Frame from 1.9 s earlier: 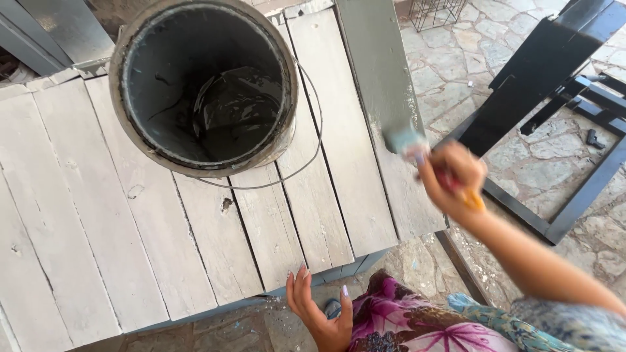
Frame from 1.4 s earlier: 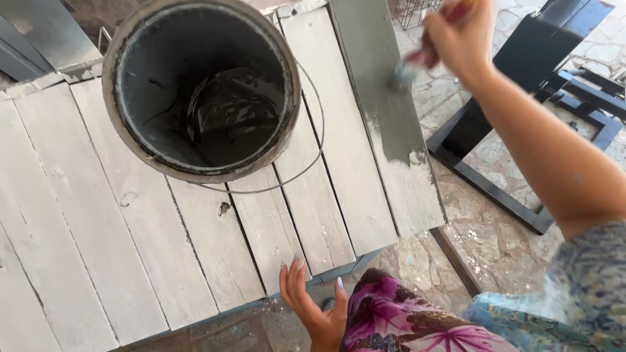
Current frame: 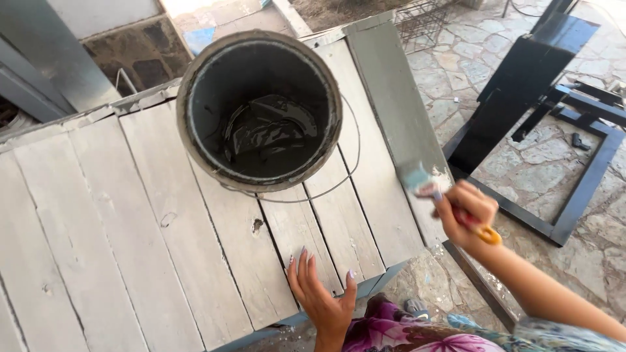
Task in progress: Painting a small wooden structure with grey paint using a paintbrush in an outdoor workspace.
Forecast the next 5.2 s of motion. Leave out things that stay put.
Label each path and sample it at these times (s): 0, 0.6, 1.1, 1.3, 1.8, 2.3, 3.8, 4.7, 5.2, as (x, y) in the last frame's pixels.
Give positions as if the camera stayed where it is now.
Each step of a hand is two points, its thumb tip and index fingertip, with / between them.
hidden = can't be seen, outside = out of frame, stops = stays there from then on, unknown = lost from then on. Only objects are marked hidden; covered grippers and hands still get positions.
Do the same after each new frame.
paintbrush with red and yellow handle: (446, 203) (415, 89) (484, 252) (481, 198) (487, 213) (472, 187) (487, 212) (489, 219) (472, 216)
right hand: (437, 191)/(440, 213) (407, 74)/(409, 101) (476, 238)/(470, 258) (481, 195)/(470, 210) (480, 200)/(480, 220) (472, 175)/(468, 200) (477, 202)/(490, 223) (479, 206)/(487, 228) (463, 207)/(471, 227)

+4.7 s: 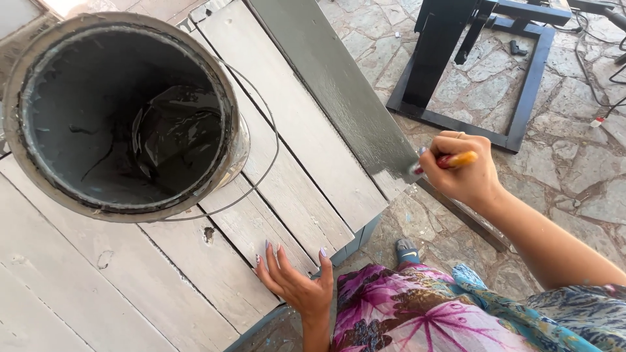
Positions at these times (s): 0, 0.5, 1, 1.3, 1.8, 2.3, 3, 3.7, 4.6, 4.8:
paintbrush with red and yellow handle: (437, 164) (420, 166) (414, 178) (411, 179) (414, 170) (401, 167) (447, 213) outside (368, 69) outside
right hand: (426, 153)/(437, 173) (410, 158)/(421, 177) (401, 170)/(418, 187) (396, 169)/(411, 189) (401, 163)/(409, 182) (388, 157)/(400, 177) (427, 200)/(431, 219) outside/(286, 9) (357, 60)/(371, 79) outside

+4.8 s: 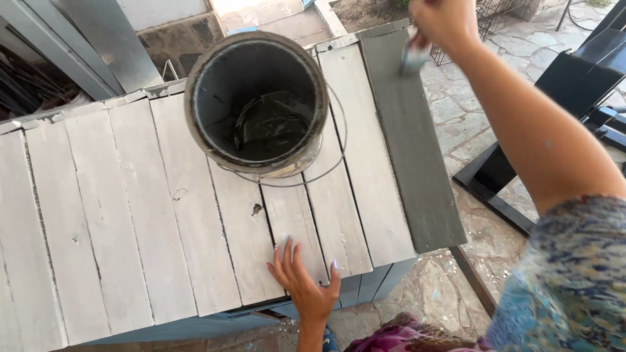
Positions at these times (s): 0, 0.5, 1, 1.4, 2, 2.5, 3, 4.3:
paintbrush with red and yellow handle: (423, 31) (439, 124) (466, 213) (363, 69) (374, 42) (381, 25) (374, 24) (364, 21)
left hand: (334, 265)/(301, 244) (336, 273)/(308, 247) (332, 276)/(310, 253) (320, 286)/(295, 263) (320, 291)/(294, 271) (311, 300)/(281, 283) (311, 297)/(279, 283) (299, 293)/(265, 284)
right hand: (420, 21)/(429, 29) (433, 112)/(442, 138) (452, 199)/(449, 216) (361, 62)/(354, 73) (371, 26)/(361, 42) (374, 8)/(371, 23) (367, 7)/(364, 20) (363, 14)/(367, 35)

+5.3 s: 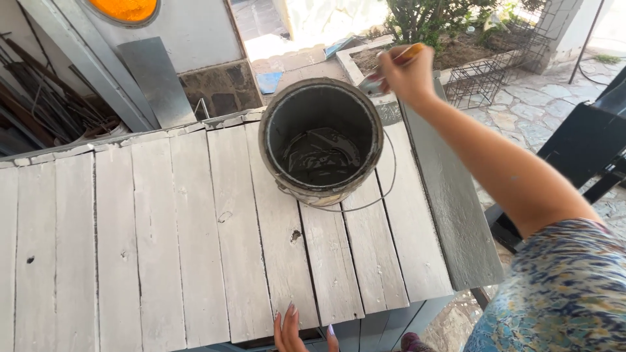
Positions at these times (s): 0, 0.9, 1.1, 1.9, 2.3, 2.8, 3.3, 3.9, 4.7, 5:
paintbrush with red and yellow handle: (389, 68) (320, 150) (323, 159) (408, 77) (404, 91) (404, 102) (378, 161) (442, 97) (409, 93) (420, 101)
left hand: (330, 325)/(295, 311) (314, 329)/(283, 313) (313, 329)/(279, 312) (327, 331)/(294, 312) (336, 332)/(309, 312) (336, 335)/(310, 313) (339, 336)/(315, 313) (342, 340)/(321, 317) (347, 341)/(322, 319) (349, 339)/(323, 317)
right hand: (385, 55)/(379, 69) (314, 163)/(314, 168) (322, 177)/(318, 176) (403, 39)/(396, 77) (414, 49)/(399, 83) (399, 82)/(397, 96) (381, 174)/(364, 173) (425, 96)/(422, 93) (410, 87)/(410, 96) (414, 97)/(405, 107)

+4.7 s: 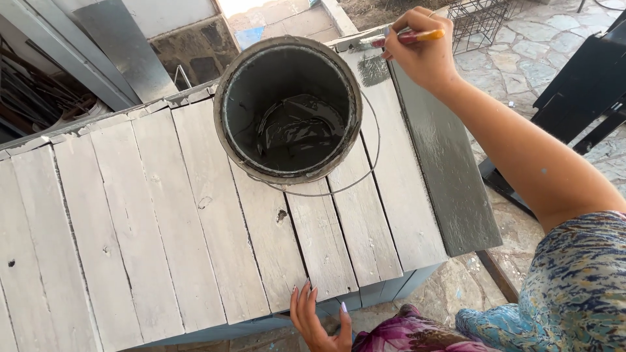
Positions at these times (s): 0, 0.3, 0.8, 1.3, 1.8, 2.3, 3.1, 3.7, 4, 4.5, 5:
paintbrush with red and yellow handle: (393, 40) (405, 50) (398, 42) (375, 50) (368, 39) (398, 18) (413, 87) (368, 56) (415, 141) (372, 46) (416, 175)
left hand: (342, 306)/(316, 288) (343, 304)/(317, 286) (340, 300)/(314, 285) (338, 299)/(310, 283) (337, 299)/(310, 282) (335, 304)/(306, 289) (335, 303)/(307, 288) (332, 303)/(303, 288) (340, 302)/(313, 284) (338, 307)/(309, 289) (343, 302)/(316, 283)
right hand: (394, 33)/(394, 45) (399, 45)/(389, 58) (394, 40)/(385, 56) (369, 44)/(369, 63) (362, 33)/(362, 53) (388, 16)/(383, 32) (403, 82)/(403, 103) (367, 51)/(368, 71) (399, 134)/(401, 152) (364, 43)/(368, 56) (401, 165)/(398, 175)

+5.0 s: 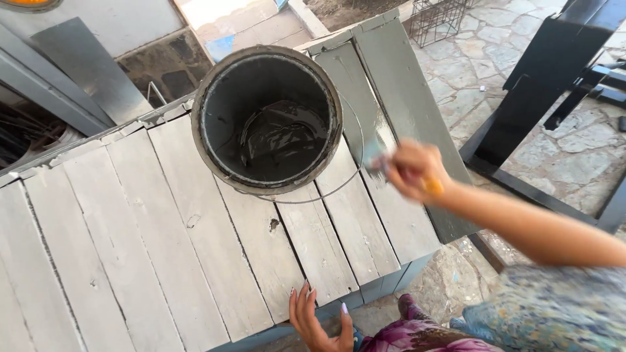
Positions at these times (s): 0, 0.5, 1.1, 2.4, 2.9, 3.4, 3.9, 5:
paintbrush with red and yellow handle: (399, 171) (401, 100) (402, 117) (428, 227) (381, 79) (418, 161) (459, 232) (443, 253)
left hand: (343, 306)/(314, 290) (340, 306)/(312, 292) (337, 307)/(310, 292) (351, 312)/(325, 292) (341, 318)/(311, 303) (332, 325)/(303, 305) (344, 312)/(319, 287) (335, 316)/(312, 289)
right hand: (384, 163)/(382, 173) (387, 91)/(390, 103) (390, 109)/(397, 124) (415, 223)/(408, 222) (373, 74)/(380, 87) (409, 155)/(414, 170) (449, 220)/(451, 239) (433, 242)/(435, 263)

